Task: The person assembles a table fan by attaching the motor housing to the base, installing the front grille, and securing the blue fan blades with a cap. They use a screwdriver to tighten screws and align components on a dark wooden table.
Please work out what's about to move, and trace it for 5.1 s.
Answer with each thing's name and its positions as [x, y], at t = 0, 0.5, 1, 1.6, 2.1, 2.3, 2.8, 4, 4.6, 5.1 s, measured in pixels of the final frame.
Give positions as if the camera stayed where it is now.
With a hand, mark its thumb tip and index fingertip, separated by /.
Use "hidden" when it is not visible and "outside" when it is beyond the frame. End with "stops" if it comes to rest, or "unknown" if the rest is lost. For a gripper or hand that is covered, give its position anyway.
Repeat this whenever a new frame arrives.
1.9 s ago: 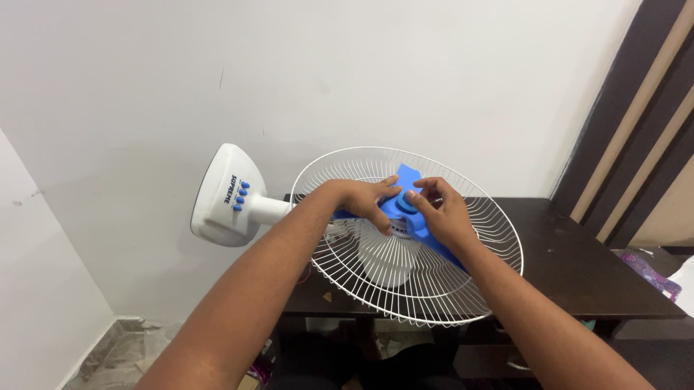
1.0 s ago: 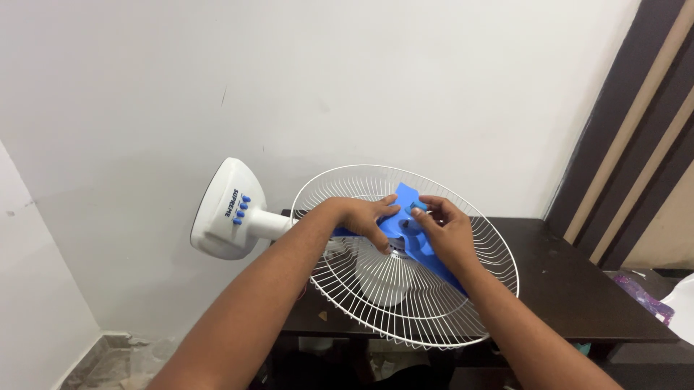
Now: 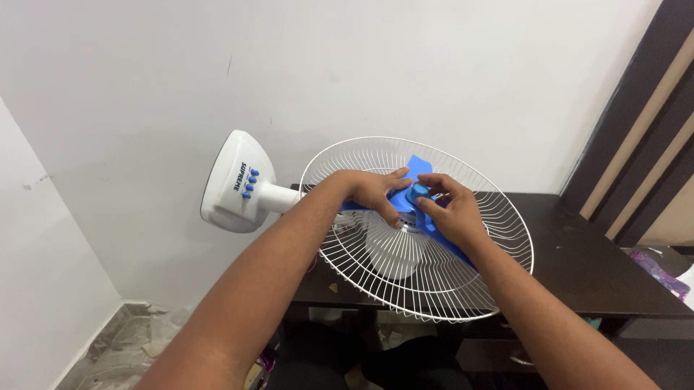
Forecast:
left hand: [389, 231]/[406, 181] [388, 231]/[406, 182] [390, 231]/[407, 181] [390, 231]/[407, 181] [392, 232]/[421, 182] [395, 232]/[418, 185] [393, 233]/[412, 183] [394, 229]/[409, 177] stops
right hand: [419, 201]/[421, 181] [421, 200]/[420, 182] [432, 199]/[430, 174] [431, 199]/[441, 170] [430, 194]/[437, 168] [421, 192]/[433, 171] [427, 189]/[433, 172] [415, 198]/[434, 172] [418, 199]/[433, 175] [416, 201]/[431, 177]

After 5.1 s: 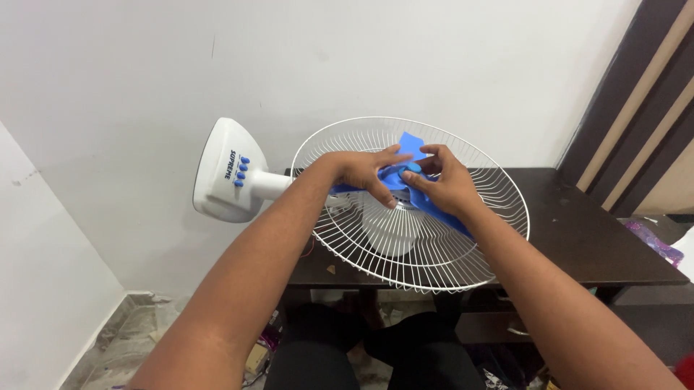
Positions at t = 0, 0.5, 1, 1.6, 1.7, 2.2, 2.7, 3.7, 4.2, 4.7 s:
round blue blade cap: [411, 170] [412, 170] [414, 168] [412, 169] [410, 170] [411, 169] [406, 160] hidden hidden [392, 160]
left hand: [386, 210]/[402, 153] [384, 209]/[405, 158] [387, 208]/[408, 164] [387, 207]/[406, 161] [385, 207]/[404, 161] [383, 209]/[403, 159] [385, 207]/[390, 143] [383, 211]/[376, 146] [259, 256]/[234, 256] [251, 236]/[234, 253]
right hand: [411, 177]/[426, 152] [411, 177]/[425, 153] [414, 176]/[427, 152] [409, 176]/[416, 162] [410, 174]/[415, 161] [402, 172]/[414, 164] [391, 160]/[415, 163] [387, 169]/[404, 161] [381, 170]/[399, 163] [489, 168]/[518, 147]

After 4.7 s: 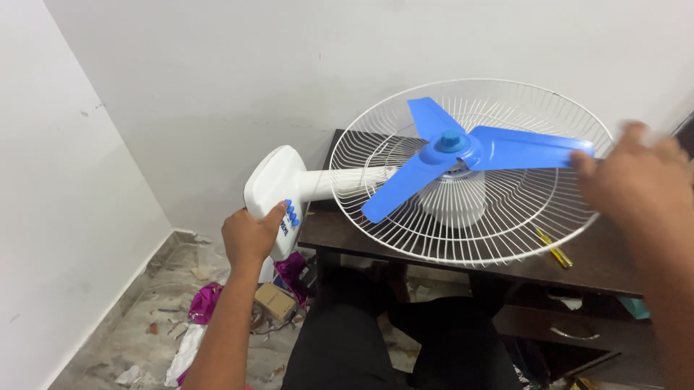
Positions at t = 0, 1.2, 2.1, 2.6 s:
white table fan with blue blades: [427, 175] [482, 124] [464, 106] [439, 82]
round blue blade cap: [450, 141] [500, 83] [469, 58] [440, 30]
left hand: [286, 206]/[267, 221] [386, 236]/[389, 253] [428, 246]/[418, 208] [430, 224]/[413, 190]
right hand: [567, 162]/[609, 139] [677, 5]/outside [675, 1]/outside [592, 190]/[599, 164]

